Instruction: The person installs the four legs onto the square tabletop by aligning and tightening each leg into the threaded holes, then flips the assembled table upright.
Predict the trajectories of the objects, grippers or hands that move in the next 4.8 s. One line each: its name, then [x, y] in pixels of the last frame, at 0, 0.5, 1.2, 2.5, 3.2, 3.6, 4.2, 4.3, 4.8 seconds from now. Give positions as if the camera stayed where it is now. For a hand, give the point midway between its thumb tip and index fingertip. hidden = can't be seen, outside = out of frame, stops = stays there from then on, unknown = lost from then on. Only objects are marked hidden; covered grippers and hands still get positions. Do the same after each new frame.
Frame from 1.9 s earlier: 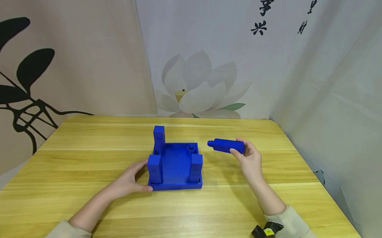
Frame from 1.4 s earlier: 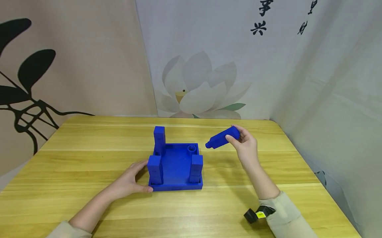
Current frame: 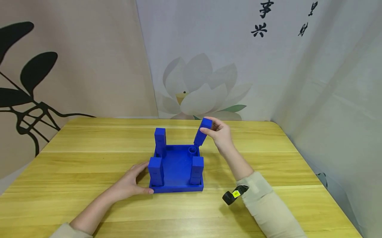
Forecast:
blue table leg: [202, 132] [198, 136] [196, 139] stops
right hand: [199, 123] [194, 127] [189, 130] [191, 132] [190, 132] [190, 130] [193, 132] stops

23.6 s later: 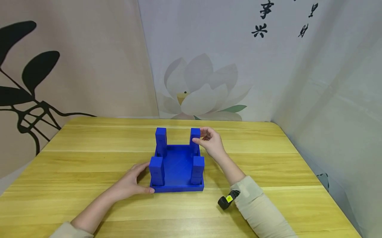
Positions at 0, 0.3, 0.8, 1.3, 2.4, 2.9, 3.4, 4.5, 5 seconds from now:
blue table leg: [195, 141] [194, 141] [195, 141] [196, 141] [196, 141] [196, 141] [196, 141] [196, 137] [197, 134]
left hand: [150, 175] [149, 175] [149, 175] [150, 175] [148, 175] [149, 174] [149, 174] [151, 170] [152, 165]
right hand: [193, 135] [191, 135] [192, 134] [197, 138] [200, 169] [199, 175] [198, 175] [200, 170] [204, 165]

